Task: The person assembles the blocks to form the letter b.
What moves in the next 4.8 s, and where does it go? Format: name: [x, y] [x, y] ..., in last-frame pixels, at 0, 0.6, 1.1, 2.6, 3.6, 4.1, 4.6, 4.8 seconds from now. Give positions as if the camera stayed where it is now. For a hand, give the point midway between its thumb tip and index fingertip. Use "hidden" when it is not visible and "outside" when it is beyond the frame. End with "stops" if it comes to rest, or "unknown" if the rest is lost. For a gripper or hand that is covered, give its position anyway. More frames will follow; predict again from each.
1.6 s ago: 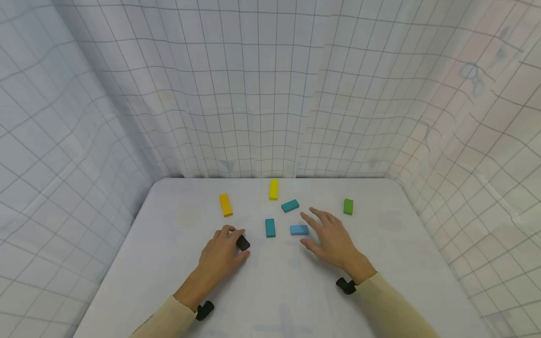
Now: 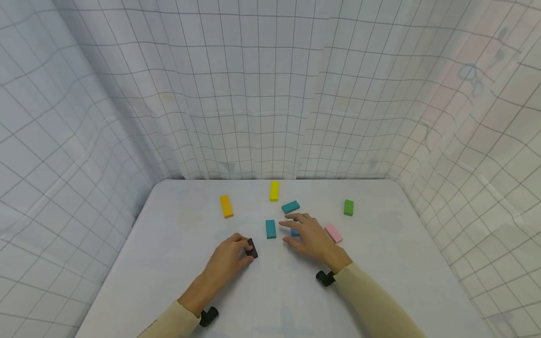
black block: [251, 248] [257, 252] [262, 256] [275, 272] stops
left hand: [243, 256] [248, 260] [252, 264] [265, 279] stops

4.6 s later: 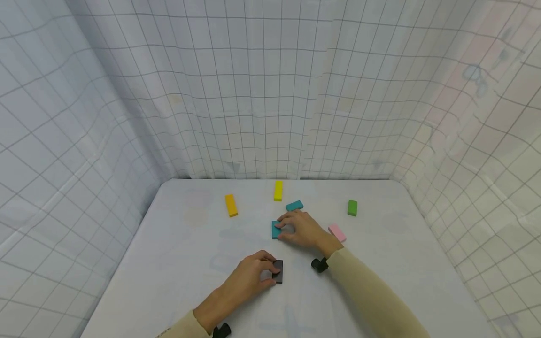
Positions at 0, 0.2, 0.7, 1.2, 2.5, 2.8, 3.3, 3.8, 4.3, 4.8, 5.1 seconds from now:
teal block: [276, 230] [277, 231] [278, 234] [278, 236] [279, 243] [279, 245] [279, 248] stops
right hand: [269, 231] [269, 232] [270, 235] [270, 238] [271, 246] [271, 246] [270, 249] stops

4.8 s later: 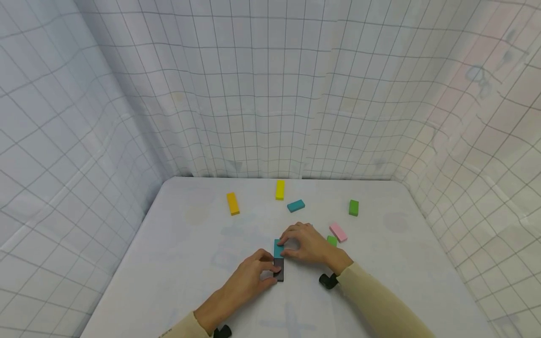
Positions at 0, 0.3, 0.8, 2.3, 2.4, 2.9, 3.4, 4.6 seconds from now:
orange block: [233, 204] [233, 204] [233, 204] [233, 204] [233, 204] [233, 204] [233, 204] [250, 207]
right hand: [272, 251] [272, 250] [272, 250] [244, 214] [241, 215] [233, 217] [232, 216] [245, 216]

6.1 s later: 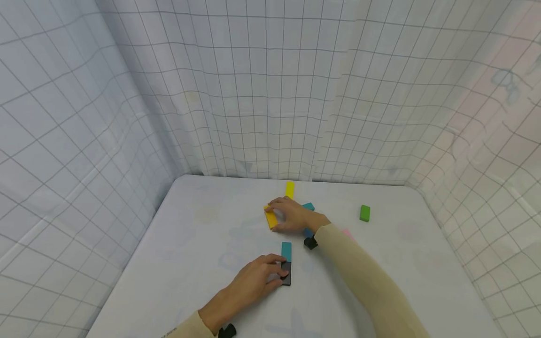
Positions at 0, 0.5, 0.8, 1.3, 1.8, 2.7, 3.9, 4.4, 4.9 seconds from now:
orange block: [271, 218] [277, 219] [280, 222] [287, 226] stops
right hand: [260, 220] [264, 220] [268, 222] [274, 226] [276, 228] [277, 229] [276, 231] [276, 230] [276, 225]

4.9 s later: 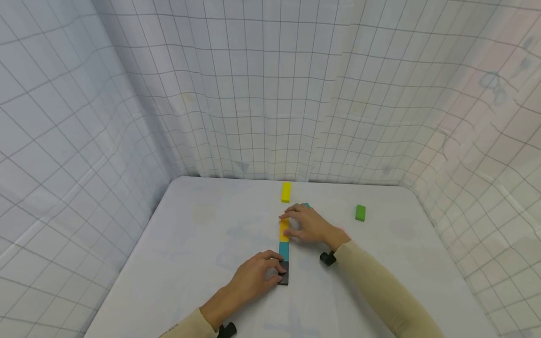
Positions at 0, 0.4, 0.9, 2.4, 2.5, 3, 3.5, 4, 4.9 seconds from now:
yellow block: [286, 192] [286, 192] [286, 192] [286, 192] [286, 192] [286, 193] [286, 196] [286, 199] [286, 205]
right hand: [273, 225] [278, 213] [280, 202] [276, 194] [276, 194] [277, 196] [276, 198] [276, 202] [276, 208]

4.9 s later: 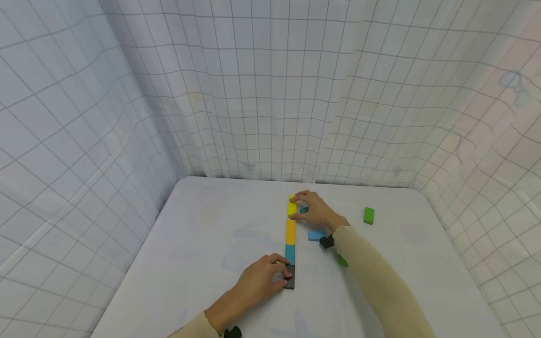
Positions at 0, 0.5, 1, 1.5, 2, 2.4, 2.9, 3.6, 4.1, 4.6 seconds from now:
right hand: [282, 209] [283, 208] [283, 209] [283, 210] [283, 211] [282, 211] [282, 211] [287, 209] [292, 211] [300, 221]

